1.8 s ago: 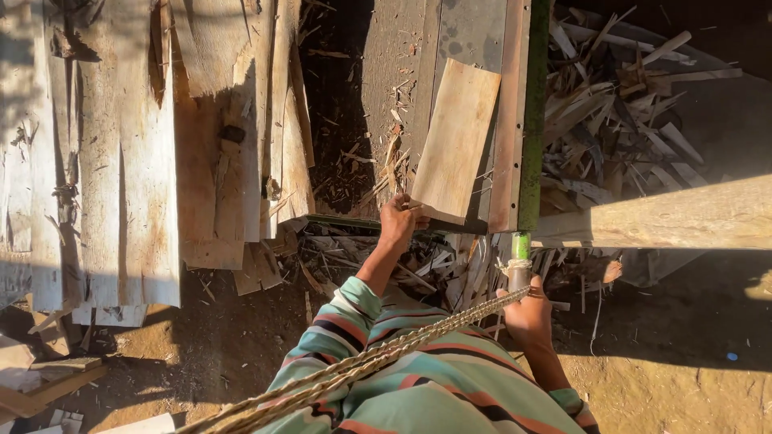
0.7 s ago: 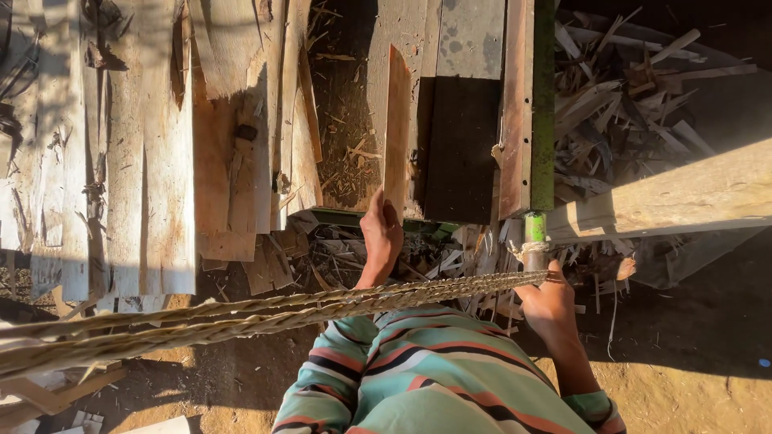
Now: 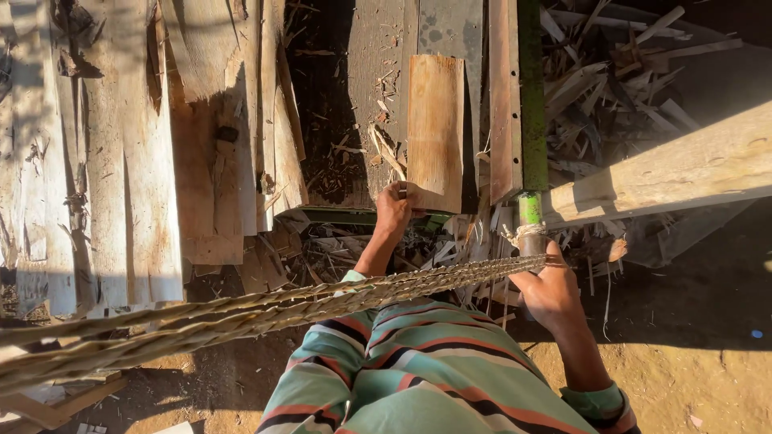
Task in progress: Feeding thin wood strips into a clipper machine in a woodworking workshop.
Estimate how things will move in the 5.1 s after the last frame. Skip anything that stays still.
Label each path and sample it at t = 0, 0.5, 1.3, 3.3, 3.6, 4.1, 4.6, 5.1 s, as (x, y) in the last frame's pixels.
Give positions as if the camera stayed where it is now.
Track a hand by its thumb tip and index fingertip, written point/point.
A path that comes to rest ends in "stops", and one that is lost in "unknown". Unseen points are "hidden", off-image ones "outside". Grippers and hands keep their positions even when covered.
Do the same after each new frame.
clipper blade lever with green bar and handle: (519, 108) (497, 103) (477, 103) (370, 65) stops
short rectangular veneer piece: (435, 133) (454, 110) (401, 121) hidden hidden hidden hidden hidden
short veneer piece with ragged end: (203, 46) (203, 46) (203, 46) (203, 46) (203, 46) (203, 46) (172, 7) (286, 138)
left hand: (418, 192)/(415, 186) (434, 171)/(428, 158) (387, 189)/(387, 179) (88, 246)/(99, 208) (112, 230)/(112, 198) (142, 237)/(115, 209) (141, 228)/(110, 199) (245, 142)/(249, 137)
right hand: (509, 266)/(525, 250) (506, 271)/(525, 249) (488, 262)/(499, 256) unknown

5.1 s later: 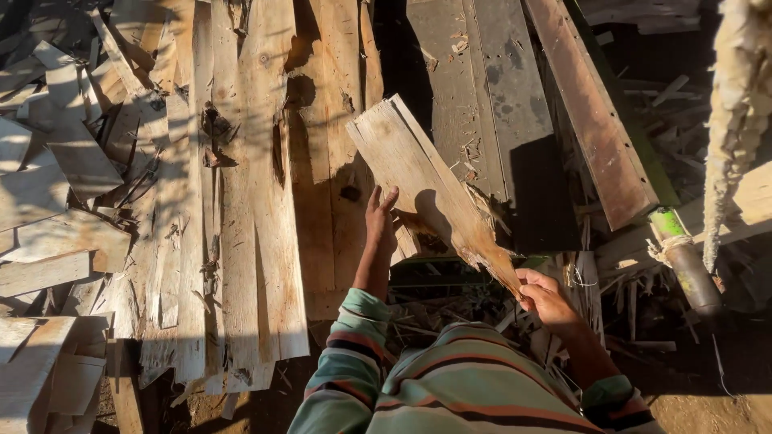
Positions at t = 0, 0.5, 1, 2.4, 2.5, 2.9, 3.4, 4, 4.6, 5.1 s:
clipper blade lever with green bar and handle: (603, 121) (603, 121) (618, 128) (631, 109) (630, 111) (663, 77) (659, 78) (654, 71) (651, 33) (600, 95)
short veneer piece with ragged end: (425, 183) (466, 210) (498, 173) (516, 173) (519, 175) (526, 181) (507, 188) (500, 184) (529, 209) hidden
left hand: (394, 188)/(380, 189) (446, 215)/(447, 219) (492, 188)/(491, 193) (507, 193)/(486, 183) (507, 195)/(484, 179) (510, 207)/(502, 193) (480, 199)/(477, 187) (460, 179)/(468, 177) (501, 220)/(504, 210) (265, 157)/(222, 167)
right hand: (521, 285)/(507, 273) (661, 259)/(649, 250) (636, 283)/(632, 265) (619, 284)/(630, 276) (615, 284)/(627, 274) (639, 268)/(642, 252) (631, 275)/(638, 258) (627, 283)/(639, 263) (631, 277)/(641, 253) (627, 253)/(626, 245)

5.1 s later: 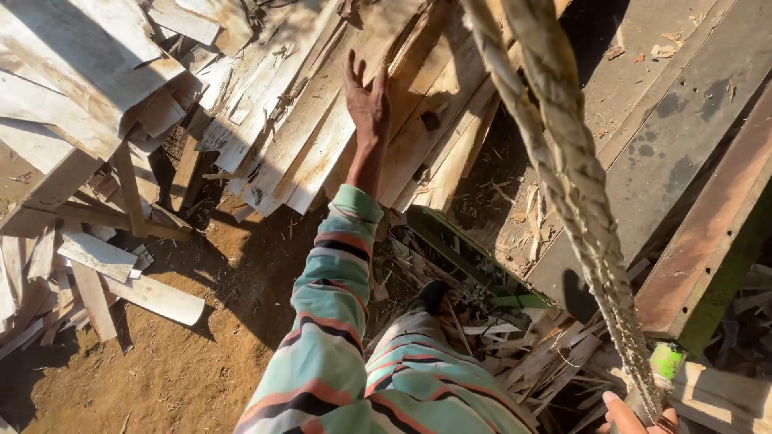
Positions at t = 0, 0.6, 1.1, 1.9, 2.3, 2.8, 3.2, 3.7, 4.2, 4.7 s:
clipper blade lever with green bar and handle: (718, 235) outside stops
long wide veneer sheet with jagged hole: (338, 90) (338, 90) (338, 90) (338, 90) (395, 87) (406, 89) (410, 99) (402, 84) (414, 93) (419, 106)
left hand: (383, 65)/(347, 48) (433, 183)/(430, 170) (355, 80)/(350, 73) (297, 111)/(294, 102) (303, 184)/(297, 166) (317, 191)/(312, 182) (310, 167)/(293, 142) (312, 164)/(288, 144) (337, 191)/(317, 162) (338, 197)/(339, 199)
right hand: (624, 409)/(632, 404) (552, 375)/(542, 361) (302, 224)/(314, 218) (277, 247)/(272, 232) (361, 209)/(391, 207) (395, 208)/(401, 217) (390, 214)/(405, 209) (406, 183)/(417, 183) (440, 220)/(450, 222) (445, 236)/(459, 231)

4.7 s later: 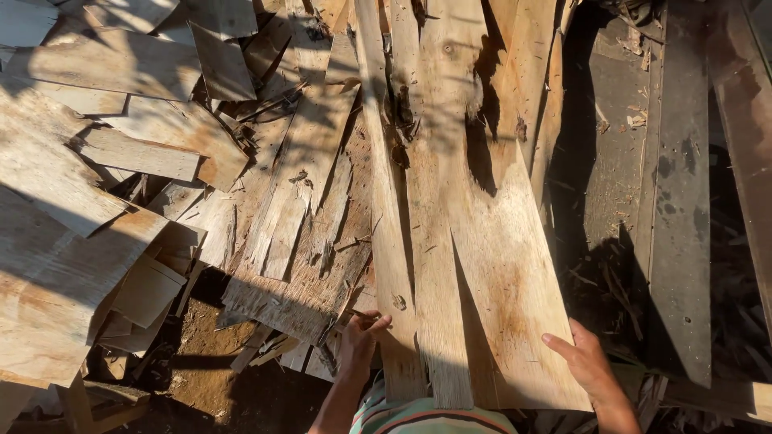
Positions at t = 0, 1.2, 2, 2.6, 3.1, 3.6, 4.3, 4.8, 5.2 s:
long wide veneer sheet with jagged hole: (452, 193) (642, 230) (631, 202) (587, 233) (585, 227) (648, 243) (721, 192) (665, 210) (664, 215)
left hand: (390, 318)/(379, 314) (638, 215)/(631, 211) (485, 235)/(478, 214) (492, 265)/(478, 254) (474, 274)/(482, 280) (521, 295)/(508, 292) (562, 304)/(541, 297) (553, 286)/(529, 278) (551, 302)/(536, 300)
right hand: (546, 335)/(546, 321) (606, 335)/(608, 323) (653, 377)/(642, 369) (635, 376)/(633, 349) (640, 374)/(644, 357) (718, 406)/(703, 386) (740, 388)/(741, 407) (640, 353)/(632, 359) (657, 383)/(651, 383)

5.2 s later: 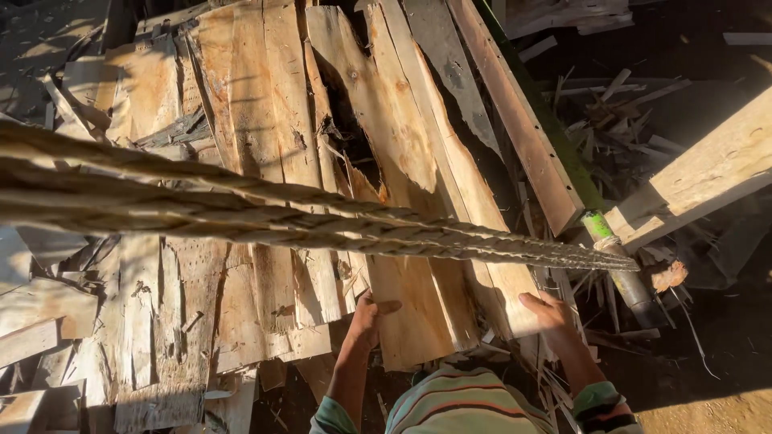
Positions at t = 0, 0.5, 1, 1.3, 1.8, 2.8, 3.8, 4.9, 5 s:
clipper blade lever with green bar and handle: (531, 121) (531, 121) (531, 121) (531, 121) (531, 121) (531, 121) (529, 145) (533, 127) (535, 127)
long wide veneer sheet with jagged hole: (416, 181) (454, 212) (457, 223) (451, 213) (450, 204) (439, 191) (440, 210) (454, 207) (450, 203)
left hand: (389, 297)/(394, 295) (443, 362)/(433, 344) (469, 275)/(460, 250) (476, 240)/(474, 219) (476, 236)/(476, 210) (474, 231)/(468, 206) (437, 293)/(400, 282) (461, 228)/(443, 229) (453, 229)/(438, 230)
right hand: (524, 295)/(534, 293) (585, 345)/(578, 354) (557, 341)/(555, 336) (551, 338)/(554, 329) (552, 338)/(552, 330) (539, 307)/(536, 298) (633, 291)/(596, 287) (612, 293)/(603, 289) (614, 290)/(602, 287)

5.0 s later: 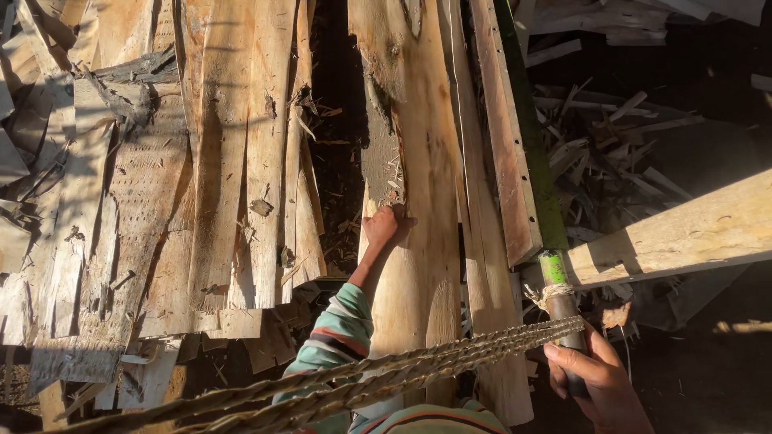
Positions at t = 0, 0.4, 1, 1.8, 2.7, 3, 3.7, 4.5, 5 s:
clipper blade lever with green bar and handle: (519, 139) (505, 129) (501, 139) (488, 152) (489, 173) (503, 175) (528, 178) stops
long wide veneer sheet with jagged hole: (422, 193) (435, 200) (443, 193) (444, 192) (446, 175) (444, 177) (423, 191) (434, 175) (423, 176)
long narrow veneer strip: hidden hidden hidden hidden hidden hidden hidden (501, 232) (499, 195)
left hand: (419, 222)/(404, 219) (421, 231)/(411, 226) (419, 213)/(412, 220) (420, 208)/(413, 212) (418, 183)/(417, 193) (417, 176)/(414, 186) (472, 323)/(453, 277) (427, 354)/(426, 321) (425, 354)/(429, 322)
right hand: (549, 342)/(542, 330) (554, 344)/(549, 317) (536, 342)/(535, 325) (514, 347)/(531, 338) (500, 349)/(516, 329) (517, 346)/(534, 329) (548, 339)/(534, 321) (488, 317)/(489, 317) (503, 331)/(510, 339)

